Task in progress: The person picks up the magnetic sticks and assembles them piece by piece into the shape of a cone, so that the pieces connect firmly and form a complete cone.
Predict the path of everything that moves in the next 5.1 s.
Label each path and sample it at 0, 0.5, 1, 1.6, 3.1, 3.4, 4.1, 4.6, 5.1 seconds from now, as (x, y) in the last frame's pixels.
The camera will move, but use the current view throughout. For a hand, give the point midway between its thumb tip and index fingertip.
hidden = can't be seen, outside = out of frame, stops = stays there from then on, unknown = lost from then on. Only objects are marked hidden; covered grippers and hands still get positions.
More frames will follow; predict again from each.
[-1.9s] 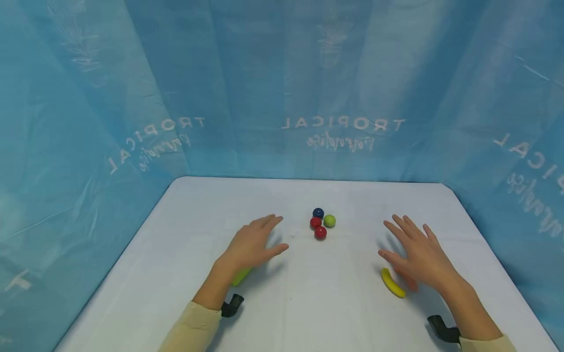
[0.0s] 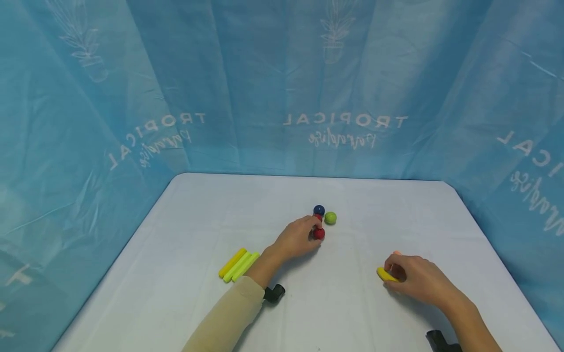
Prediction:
red magnetic ball: (319, 234) (317, 238) (316, 238) (316, 239) (322, 246) stops
yellow curved magnetic stick: (389, 278) (385, 279) (377, 269) (365, 265) (333, 261) (332, 261) (329, 264) (327, 266) (325, 266)
left hand: (314, 235) (312, 238) (311, 240) (311, 241) (317, 248) (316, 248) (318, 243) stops
right hand: (377, 278) (377, 278) (369, 270) (359, 266) (329, 263) (328, 264) (324, 268) stops

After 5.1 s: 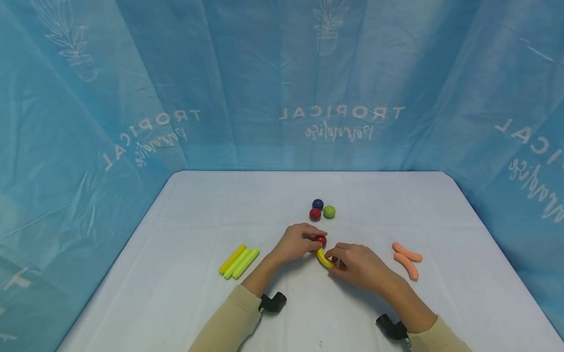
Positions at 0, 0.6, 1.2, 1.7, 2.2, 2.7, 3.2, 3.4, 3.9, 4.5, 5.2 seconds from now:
peach curved magnetic stick: (408, 264) (408, 264) (408, 264) (408, 264) (404, 264) (401, 269) (390, 261) (383, 255) (369, 253) (357, 250) (348, 244)
right hand: (321, 265) (348, 246) (378, 239) (386, 248) (388, 262) (388, 270) (378, 261) (372, 256) (359, 252) (347, 250) (339, 245)

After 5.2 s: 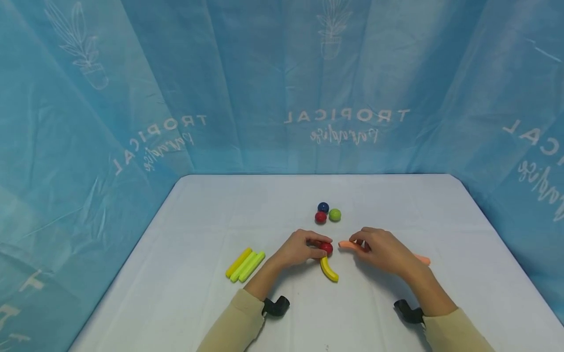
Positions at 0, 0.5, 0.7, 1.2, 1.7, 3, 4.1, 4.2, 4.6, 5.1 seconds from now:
red magnetic ball: (326, 249) (326, 249) (326, 249) (325, 249) (322, 253) (315, 263) stops
peach curved magnetic stick: (353, 246) (348, 245) (345, 246) (345, 244) (341, 243) (327, 247) stops
right hand: (345, 248) (339, 246) (337, 247) (337, 246) (339, 246) (330, 244) (335, 214) (333, 213) (328, 213) (331, 217)

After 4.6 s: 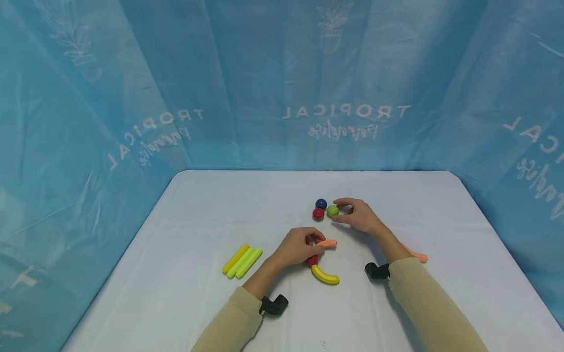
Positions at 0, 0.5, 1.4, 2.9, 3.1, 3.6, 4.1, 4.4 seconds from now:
green magnetic ball: (332, 211) (336, 215) (340, 220) (341, 242) stops
left hand: (318, 244) (318, 244) (318, 243) (317, 243) (317, 242) (317, 242) (316, 246) (320, 261)
right hand: (327, 210) (329, 214) (333, 219) (335, 243) stops

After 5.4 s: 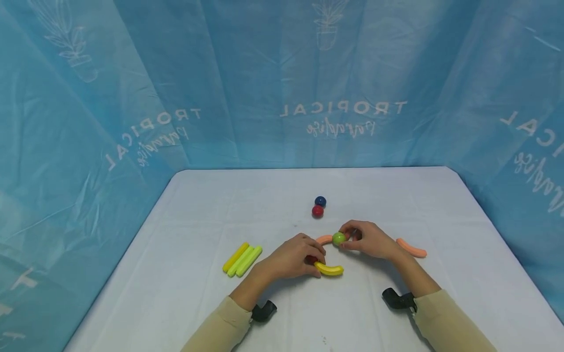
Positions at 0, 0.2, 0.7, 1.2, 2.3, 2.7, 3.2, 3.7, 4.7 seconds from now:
red magnetic ball: (317, 211) (317, 211) (317, 211) (317, 211) (317, 216) (324, 217) (326, 217) (330, 217) (337, 227)
right hand: (333, 240) (332, 239) (329, 219) (318, 211) (312, 215) (318, 216) (320, 217) (324, 218) (332, 228)

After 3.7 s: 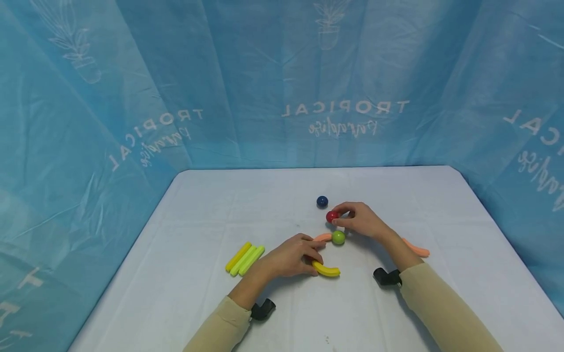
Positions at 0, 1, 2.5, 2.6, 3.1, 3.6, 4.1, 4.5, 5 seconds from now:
red magnetic ball: (332, 217) (339, 227) (342, 256) stops
right hand: (326, 217) (334, 228) (338, 255) (338, 256) (338, 260) (348, 250) (368, 243) (380, 237) (392, 238)

